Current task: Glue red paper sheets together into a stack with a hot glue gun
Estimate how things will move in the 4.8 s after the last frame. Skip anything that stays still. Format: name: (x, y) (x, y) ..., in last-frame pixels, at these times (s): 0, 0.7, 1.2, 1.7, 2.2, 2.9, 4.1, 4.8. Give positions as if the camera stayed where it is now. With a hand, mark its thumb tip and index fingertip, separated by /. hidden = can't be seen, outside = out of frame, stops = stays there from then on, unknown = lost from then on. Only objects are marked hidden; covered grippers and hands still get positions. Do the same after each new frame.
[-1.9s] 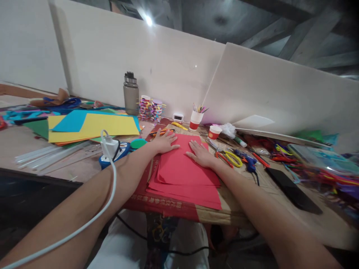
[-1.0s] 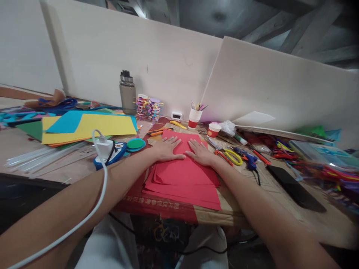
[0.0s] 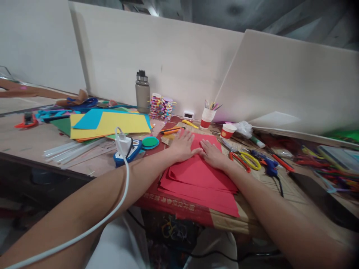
left hand: (203, 151)/(194, 137) (201, 165)/(198, 148) (198, 151)/(183, 144) (209, 151)/(200, 142) (203, 151)/(195, 140) stops

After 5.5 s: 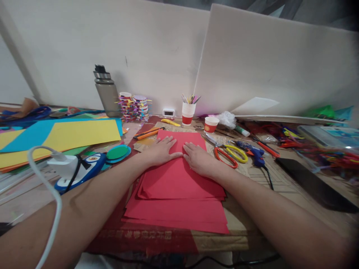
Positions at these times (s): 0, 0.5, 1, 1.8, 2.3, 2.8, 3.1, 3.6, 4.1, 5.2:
glued red paper sheets: (181, 161) (181, 161) (181, 161) (177, 156) (176, 154) (181, 152) (182, 146) (185, 151) (183, 137) (182, 150)
left hand: (183, 154)/(176, 140) (183, 154)/(177, 141) (181, 150)/(176, 140) (175, 147)/(176, 144) (176, 141)/(177, 143) (174, 148)/(176, 141) (171, 136)/(169, 134) (174, 146)/(176, 136) (169, 130)/(168, 125) (170, 144)/(171, 138)
right hand: (185, 156)/(181, 150) (185, 155)/(182, 148) (182, 166)/(178, 151) (189, 174)/(185, 163) (187, 157)/(188, 160) (191, 143)/(191, 146) (199, 137)/(197, 132) (204, 136)/(200, 137) unknown

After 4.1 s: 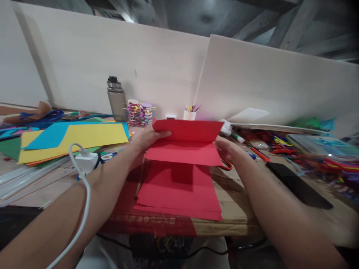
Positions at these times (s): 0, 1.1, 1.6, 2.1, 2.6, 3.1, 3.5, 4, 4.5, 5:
glued red paper sheets: (185, 140) (184, 152) (181, 153) (182, 153) (183, 152) (177, 152) (180, 153) (185, 152) stops
blue hot glue gun: (252, 155) (252, 155) (246, 154) (245, 146) (244, 121) (191, 142) (189, 146) (188, 148) (196, 147) (210, 148)
left hand: (173, 134)/(172, 130) (172, 147)/(173, 142) (174, 151)/(175, 147) (172, 151)/(174, 146) (173, 146)/(173, 142) (174, 138)/(173, 136) (174, 143)/(175, 143) (175, 142)/(175, 140) stops

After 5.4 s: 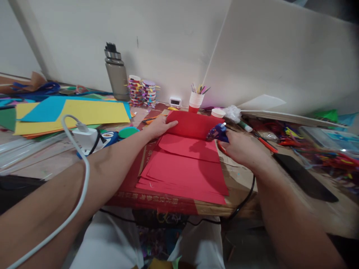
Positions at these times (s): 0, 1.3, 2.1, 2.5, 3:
blue hot glue gun: (219, 133) (181, 127) (189, 128) (189, 131) (195, 139)
right hand: (223, 142)/(223, 141) (183, 135)/(184, 130) (190, 137)/(192, 133) (190, 141)/(189, 134) (200, 145)/(195, 139)

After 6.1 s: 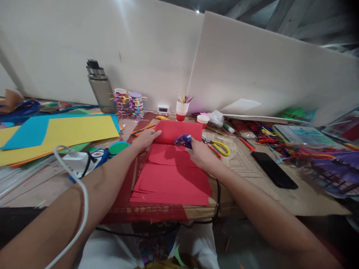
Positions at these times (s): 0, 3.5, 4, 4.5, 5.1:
blue hot glue gun: (185, 141) (172, 137) (167, 138) (167, 140) (169, 140)
left hand: (163, 132)/(157, 139) (162, 129)/(163, 137) (161, 129)/(164, 135) stops
right hand: (188, 149)/(188, 145) (175, 146)/(176, 142) (170, 146)/(171, 142) (171, 150)/(172, 146) (174, 148)/(175, 145)

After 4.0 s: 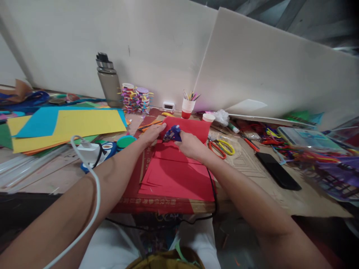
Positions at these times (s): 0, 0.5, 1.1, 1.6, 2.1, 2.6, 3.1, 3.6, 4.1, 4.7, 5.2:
blue hot glue gun: (173, 134) (173, 136) (175, 136) (191, 136) (186, 136) (194, 138) (194, 138) (193, 137) (211, 140) (215, 141) (203, 141)
right hand: (175, 142)/(177, 138) (177, 146)/(178, 142) (180, 144)/(180, 141) (193, 144)/(193, 141) (189, 145)/(190, 141) (196, 147)/(197, 144) (196, 148)/(196, 144) (196, 146)/(197, 142) (214, 147)/(215, 146) (217, 147)/(220, 147) (206, 148)/(206, 145)

